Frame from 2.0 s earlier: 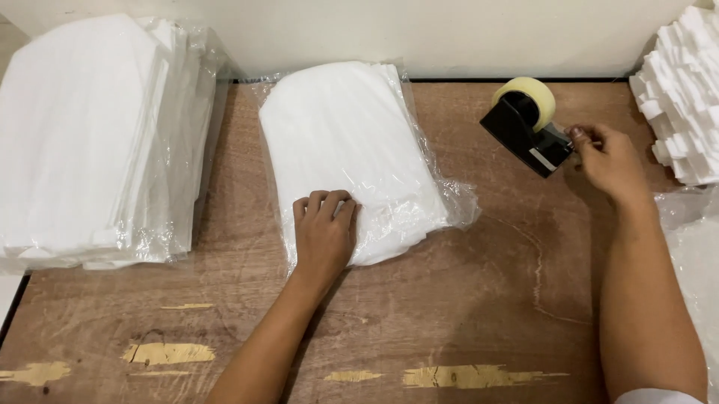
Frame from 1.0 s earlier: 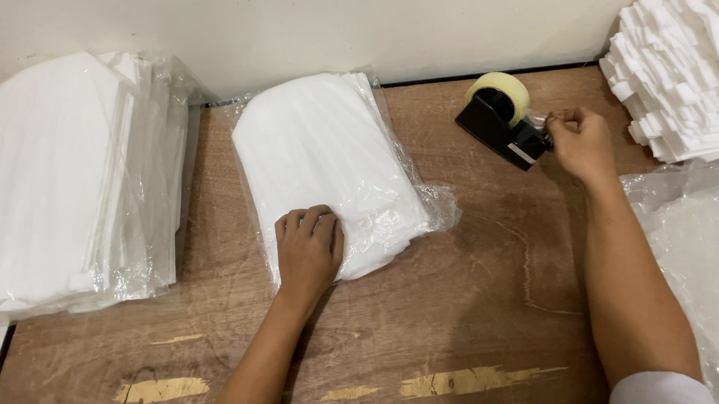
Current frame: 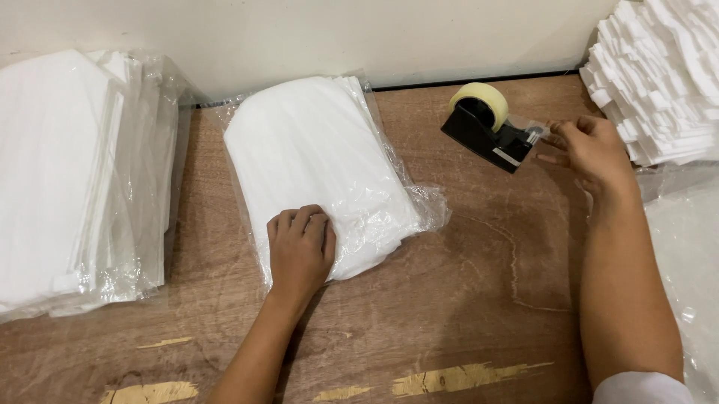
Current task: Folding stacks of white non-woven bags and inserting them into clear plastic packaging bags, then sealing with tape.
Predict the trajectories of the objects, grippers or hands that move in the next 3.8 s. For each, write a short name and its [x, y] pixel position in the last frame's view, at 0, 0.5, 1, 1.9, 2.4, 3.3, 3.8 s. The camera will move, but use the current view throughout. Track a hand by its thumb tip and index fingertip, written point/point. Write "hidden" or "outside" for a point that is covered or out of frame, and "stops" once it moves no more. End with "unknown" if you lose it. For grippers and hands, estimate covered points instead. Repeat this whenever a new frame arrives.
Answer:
plastic-wrapped pack of white bags: [319, 176] [319, 176] [318, 174] [319, 174] [318, 175] [306, 183] [298, 182]
strip of clear tape: [539, 129] [537, 136] [537, 140] [550, 142] [542, 147] [414, 212] [293, 234]
left hand: [328, 222]/[327, 222] [326, 223]/[327, 222] [327, 223]/[326, 221] [328, 224]/[327, 221] [327, 224]/[326, 222] [277, 216]/[278, 217] [272, 216]/[273, 216]
right hand: [554, 121]/[554, 131] [549, 134]/[550, 141] [548, 143]/[548, 148] [568, 143]/[562, 143] [540, 148]/[547, 152] [426, 214]/[422, 209] [301, 237]/[311, 225]

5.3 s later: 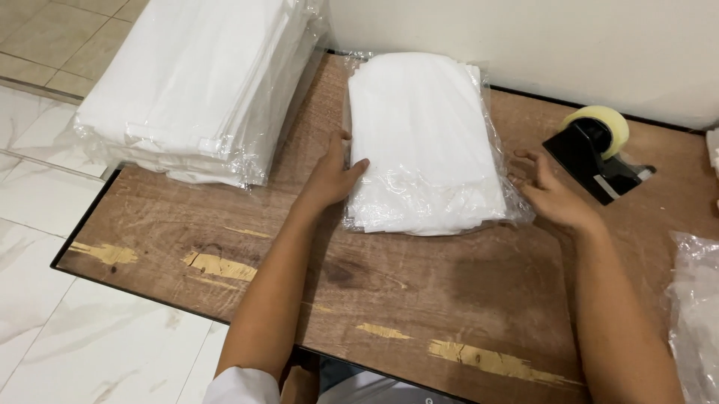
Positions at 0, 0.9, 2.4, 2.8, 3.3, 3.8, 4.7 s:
plastic-wrapped pack of white bags: [422, 144] [486, 103] [457, 185] [450, 184] stops
left hand: [364, 160]/[352, 139] [403, 61]/[361, 87] [396, 283]/[379, 248] [396, 282]/[391, 262] [400, 286]/[380, 260] [399, 289]/[384, 273] [390, 270]/[386, 258]
right hand: [516, 180]/[516, 154] [650, 1]/[637, 60] [536, 277]/[546, 230] [529, 289]/[532, 236] [535, 277]/[553, 238] [530, 260]/[534, 247] [524, 246]/[523, 249]

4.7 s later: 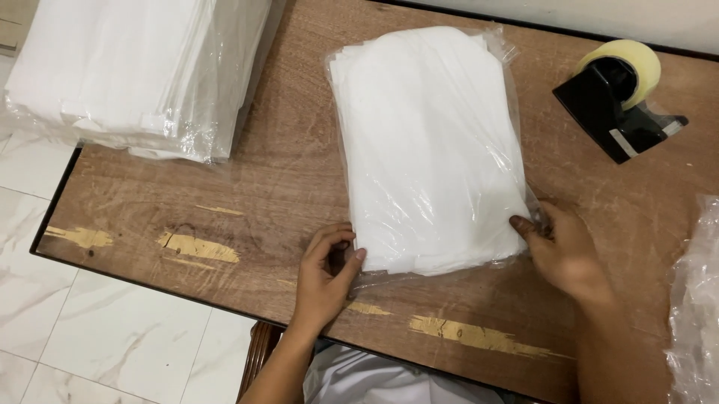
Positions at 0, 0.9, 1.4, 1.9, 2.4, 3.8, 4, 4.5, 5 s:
plastic-wrapped pack of white bags: [431, 154] [441, 168] [436, 172] [439, 167] [440, 168] [436, 160] stops
left hand: [362, 251]/[358, 236] [385, 130]/[377, 113] [424, 50]/[420, 43] [431, 49]/[426, 36] [433, 54]/[427, 38] [379, 42]/[387, 31] [358, 37]/[362, 28] [336, 52]/[334, 44] [324, 51]/[322, 47]
right hand: [515, 217]/[516, 218] [553, 169]/[579, 122] [435, 39]/[438, 32] [440, 43]/[447, 29] [442, 44]/[448, 31] [478, 29]/[466, 35] [481, 32]/[469, 34] [487, 37]/[479, 33] [496, 35]/[488, 35]

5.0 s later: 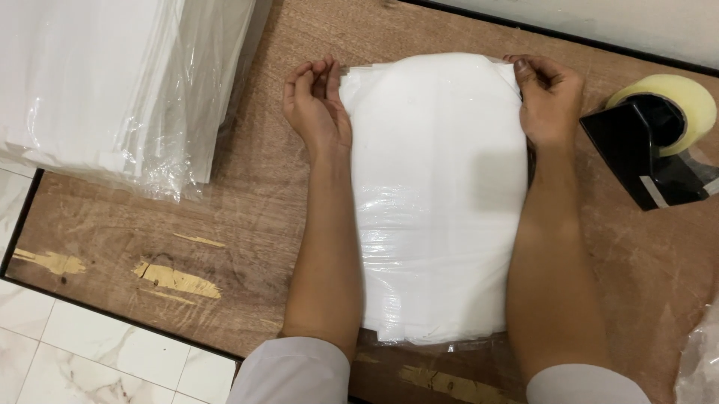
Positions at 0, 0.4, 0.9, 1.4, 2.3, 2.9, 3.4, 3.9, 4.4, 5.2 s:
plastic-wrapped pack of white bags: [436, 199] [435, 200] [436, 199] [438, 185] [439, 203] [472, 217] [388, 166] [138, 60] outside outside
left hand: [313, 70]/[311, 67] [328, 69]/[330, 68] [348, 69]/[345, 70] [343, 70]/[339, 67] [345, 241]/[332, 205] [343, 238]/[337, 216] [143, 267]/[195, 246] outside outside outside
right hand: [518, 62]/[508, 59] [521, 62]/[516, 65] [524, 75]/[526, 65] [549, 66]/[549, 63] [504, 245]/[521, 227] [536, 251]/[535, 223] [440, 236]/[440, 201] [34, 116]/[66, 42] outside [28, 23]/outside

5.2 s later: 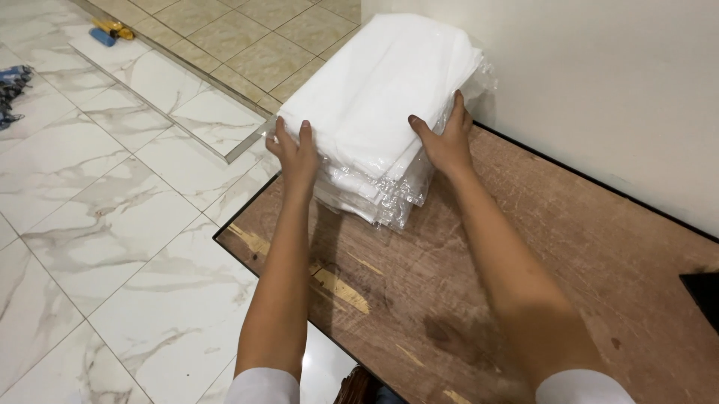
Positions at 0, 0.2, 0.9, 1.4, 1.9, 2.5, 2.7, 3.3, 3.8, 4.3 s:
white non-woven bag: hidden hidden outside outside outside outside outside outside [689, 403] [619, 364]
left hand: [306, 126]/[282, 120] [332, 134]/[299, 120] outside outside outside outside outside outside [580, 327]/[574, 288] [532, 290]/[535, 269]
right hand: [414, 118]/[462, 95] [465, 144]/[512, 115] outside outside outside outside outside outside outside outside

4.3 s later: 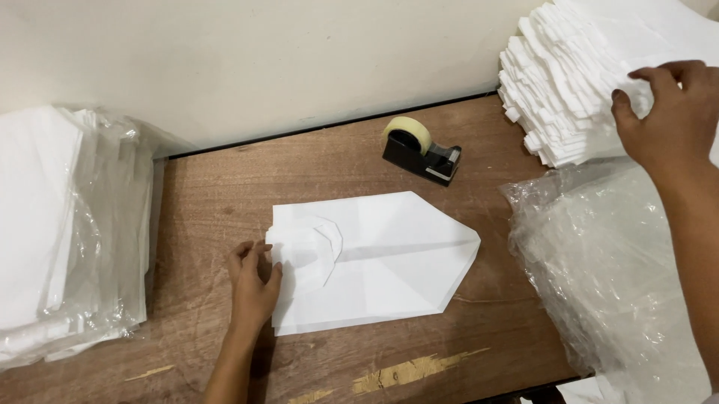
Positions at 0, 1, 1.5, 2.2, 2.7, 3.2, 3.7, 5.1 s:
white non-woven bag: [640, 47] [564, 170] [439, 228] [359, 261] [359, 261] [361, 262] [361, 262] hidden
white non-woven bag: hidden [661, 48] [661, 48] [661, 48] [661, 48] [676, 56] [604, 144] [351, 264]
left hand: [279, 266]/[271, 248] [402, 196]/[418, 192] [350, 234]/[339, 203] [260, 267]/[252, 252] [268, 266]/[256, 256] [286, 226]/[278, 211] [420, 204]/[423, 190] [337, 236]/[331, 200]
right hand: [618, 93]/[634, 76] [460, 250]/[454, 246] [403, 287]/[396, 273] [526, 152]/[528, 142] [630, 109]/[647, 72] [625, 110]/[621, 93] [518, 202]/[517, 198] [470, 245]/[458, 221]

